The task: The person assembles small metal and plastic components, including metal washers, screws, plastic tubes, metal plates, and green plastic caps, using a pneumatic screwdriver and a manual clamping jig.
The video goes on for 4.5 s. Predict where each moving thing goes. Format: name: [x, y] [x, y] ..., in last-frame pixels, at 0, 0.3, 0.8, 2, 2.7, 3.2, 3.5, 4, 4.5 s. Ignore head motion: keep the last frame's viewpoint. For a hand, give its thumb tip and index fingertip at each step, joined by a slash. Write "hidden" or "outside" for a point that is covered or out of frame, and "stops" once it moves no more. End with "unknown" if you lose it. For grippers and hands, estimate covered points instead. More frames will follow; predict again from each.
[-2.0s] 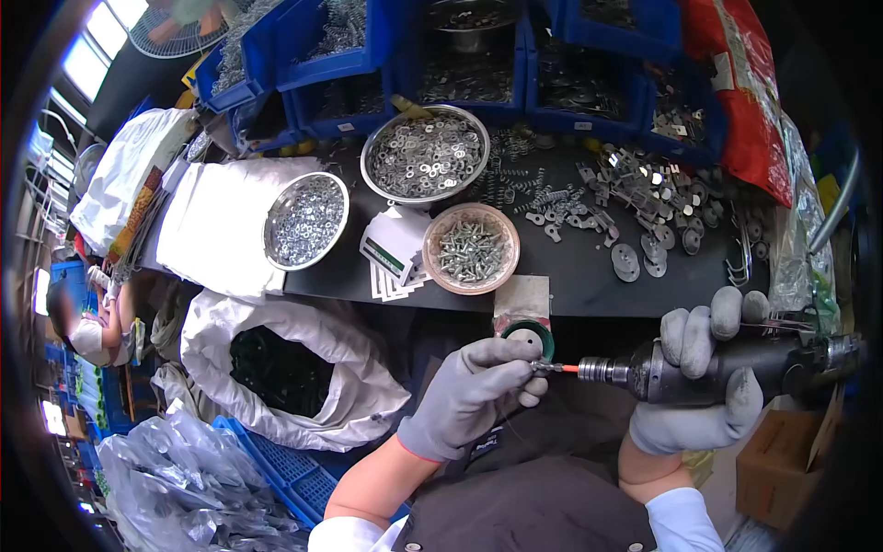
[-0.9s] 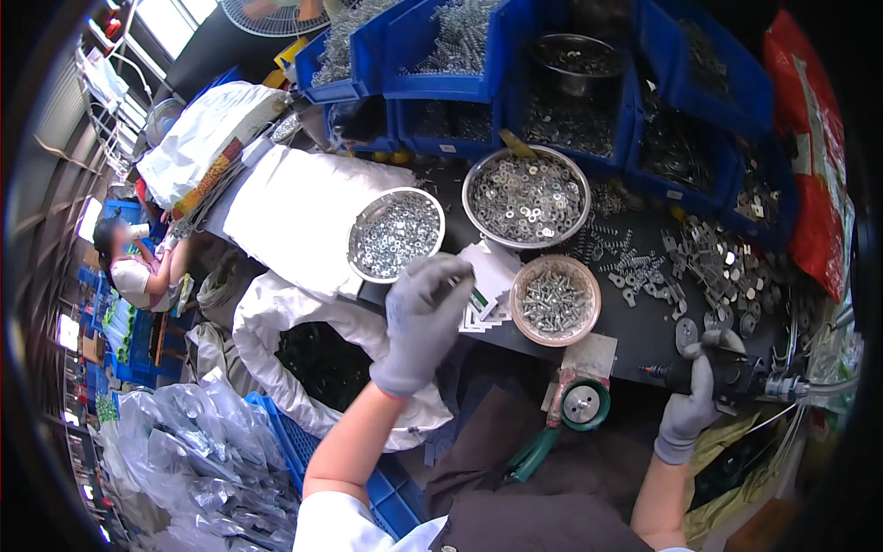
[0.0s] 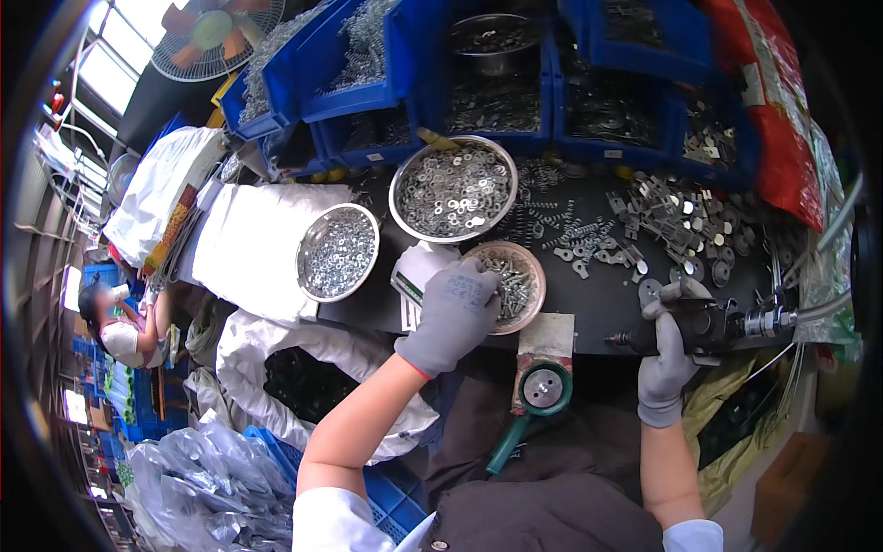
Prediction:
black pneumatic screwdriver: [697, 327] [707, 336] [710, 419] [683, 377] [595, 389] [684, 427] [716, 432] [725, 447] [710, 449]
green caulking gun handle assembly: [535, 400] [535, 400] [534, 400] [554, 397] [551, 395] [529, 406] [529, 406] [529, 406] [533, 397]
small silver screw: hidden [517, 306] [550, 400] [553, 378] hidden hidden hidden hidden hidden
small silver screw: hidden hidden hidden hidden hidden hidden hidden [556, 371] [561, 399]
left hand: [494, 299]/[491, 287] [515, 322]/[515, 303] [538, 406]/[551, 383] [545, 443]/[558, 405] [547, 446]/[557, 408] [522, 316]/[508, 300] [508, 285]/[501, 272] [541, 379]/[544, 364] [546, 407]/[546, 400]
right hand: [662, 320]/[685, 280] [686, 325]/[713, 282] [734, 435]/[755, 317] [678, 384]/[704, 307] [550, 399]/[574, 348] [642, 439]/[681, 319] [679, 419]/[734, 334] [747, 490]/[809, 324] [732, 481]/[782, 331]

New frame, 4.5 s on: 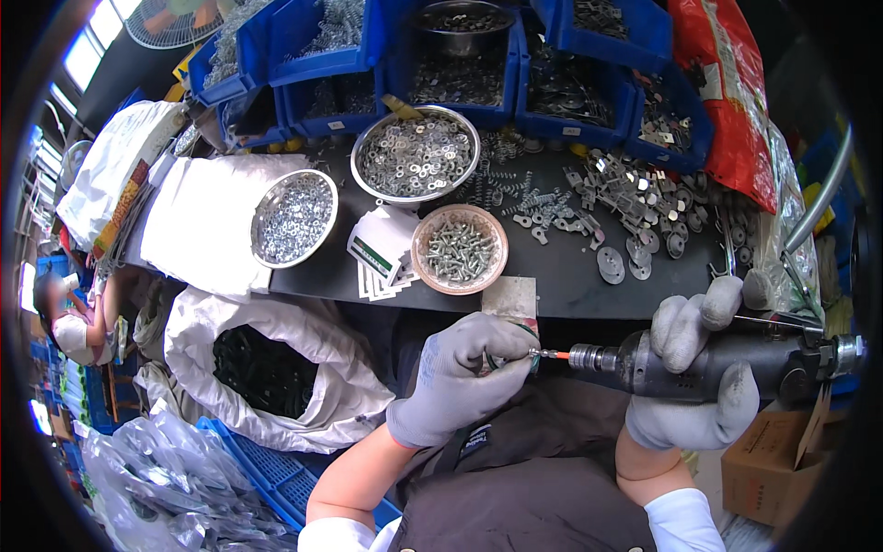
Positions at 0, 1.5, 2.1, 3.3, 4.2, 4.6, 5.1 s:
black pneumatic screwdriver: [711, 364] [489, 373] [708, 326] hidden [734, 304] stops
left hand: [520, 365]/[521, 354] [490, 427]/[476, 441] [418, 244]/[411, 234] [523, 359]/[516, 350] [295, 216]/[295, 209] [500, 361]/[503, 347] [491, 372]/[510, 355]
right hand: [744, 384]/[754, 254] [499, 375]/[516, 295] [680, 326]/[697, 306] [664, 272]/[677, 248] [512, 382]/[516, 339] [507, 378]/[514, 338] [532, 379]/[525, 350]

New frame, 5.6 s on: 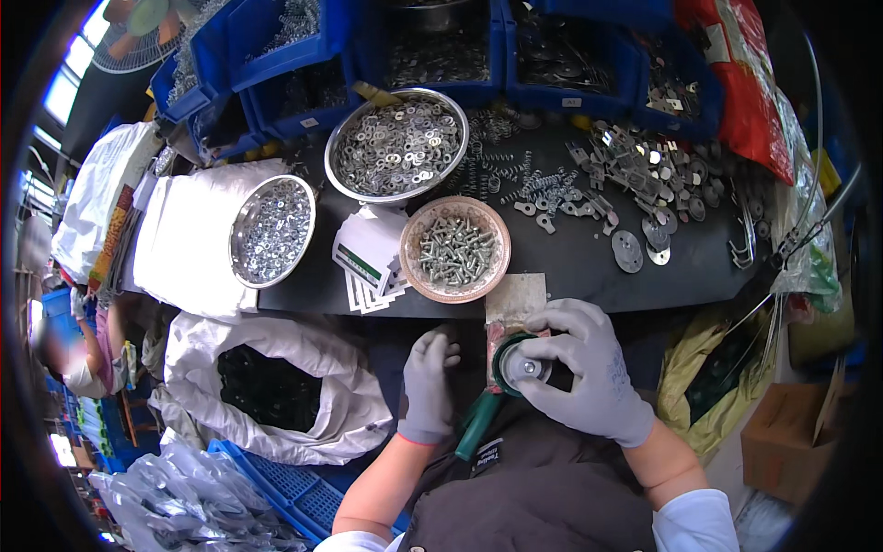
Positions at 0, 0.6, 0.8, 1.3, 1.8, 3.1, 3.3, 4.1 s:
green caulking gun handle assembly: [504, 379] [522, 407] [536, 409] [546, 366] [528, 356] [400, 332] [411, 343] [462, 362]
round grey plunger disc: [526, 367] [549, 396] [562, 400] [706, 318] hidden hidden hidden hidden
left hand: [440, 342]/[447, 328] [488, 319]/[489, 315] [497, 338]/[495, 333] [521, 349]/[526, 339] [505, 364]/[506, 355] [449, 344]/[435, 311] [449, 361]/[431, 323] [493, 368]/[468, 319]
right hand: [527, 377]/[533, 355] [556, 399]/[545, 344] [569, 373]/[576, 347] [525, 382]/[523, 328] [655, 338]/[671, 303] [572, 449]/[564, 450] [574, 420]/[567, 419] [700, 479]/[697, 444]

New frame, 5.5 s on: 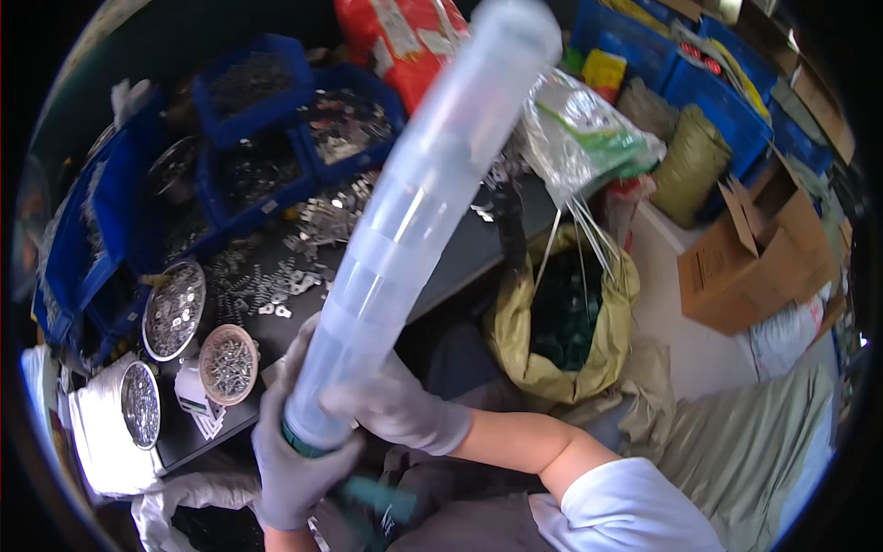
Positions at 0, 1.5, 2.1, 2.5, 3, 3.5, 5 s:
green caulking gun handle assembly: [331, 469] [261, 532] [205, 511] [211, 517] [212, 522] [333, 480] hidden
translucent plastic tube: [407, 228] [392, 462] [337, 437] [366, 444] [180, 271] [231, 467] hidden
green plastic end cap: hidden [549, 390] [478, 337] [553, 349] [247, 475] [130, 481] hidden
white and green label sticker: [195, 404] [195, 404] [195, 404] [195, 404] [195, 404] [195, 404] [193, 382]
left hand: [352, 447]/[301, 377] [305, 527]/[281, 482] [250, 502]/[208, 468] [267, 501]/[234, 450] [242, 474]/[196, 426] [220, 480]/[229, 448] [240, 391]/[211, 380]
right hand: [321, 398]/[294, 346] [529, 449]/[478, 388] [439, 341]/[415, 301] [478, 383]/[455, 323] [411, 293]/[385, 320] [395, 387]/[396, 410] [222, 363]/[217, 348]

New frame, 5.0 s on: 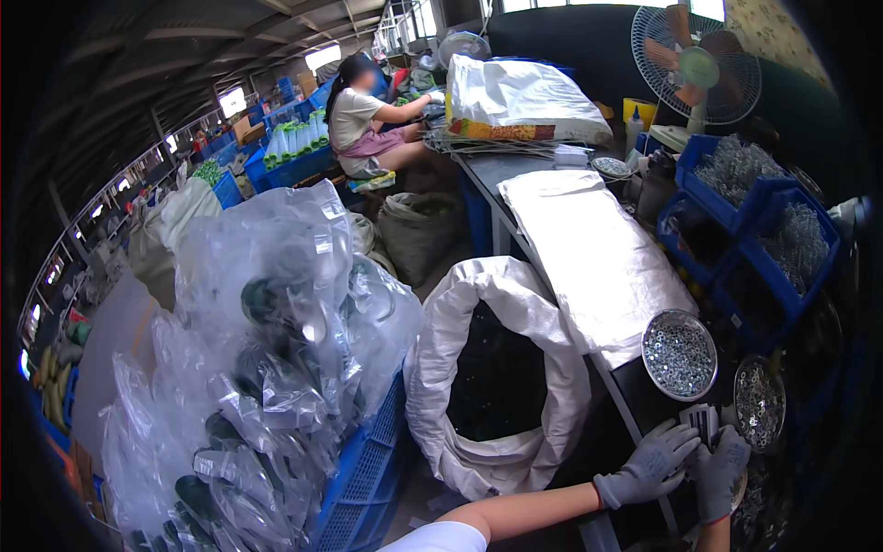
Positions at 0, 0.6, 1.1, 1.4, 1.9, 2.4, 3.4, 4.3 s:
white and green label sticker: [701, 425] [730, 444] [753, 455] [739, 484] [702, 513] [670, 539] outside outside
left hand: [680, 471]/[694, 438] [685, 450]/[688, 427] [688, 435]/[689, 426] [680, 453]/[681, 422] [672, 533]/[667, 536] outside outside outside
right hand: [704, 447]/[718, 444] [721, 463]/[717, 464] [737, 473]/[732, 470] [726, 502]/[728, 488] outside/[706, 542] outside outside outside

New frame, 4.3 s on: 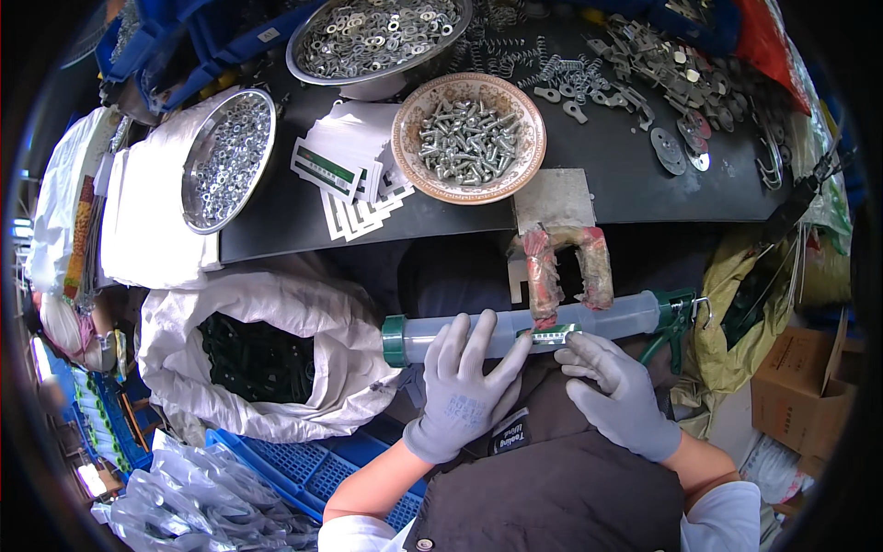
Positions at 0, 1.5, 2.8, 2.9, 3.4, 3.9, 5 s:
green caulking gun handle assembly: [673, 317] [676, 320] [323, 154] [303, 217] [221, 276] [213, 277] [92, 207]
translucent plastic tube: [527, 330] [528, 333] [507, 282] [466, 308] [365, 332] [372, 343] [406, 319]
clear plastic sleeve bag: hidden hidden [143, 229] [143, 229] [168, 254] [140, 261] [127, 261]
left hand: [510, 377]/[527, 339] [571, 342]/[571, 302] [212, 234]/[208, 240] [208, 239]/[206, 243] [193, 258]/[200, 247] [148, 261]/[152, 258] [52, 187]/[52, 195]
right hand: [571, 388]/[569, 334] [636, 327]/[637, 292] [596, 433]/[571, 316] [577, 432]/[544, 315] [420, 403]/[414, 326] [461, 422]/[434, 341] [505, 422]/[467, 309]

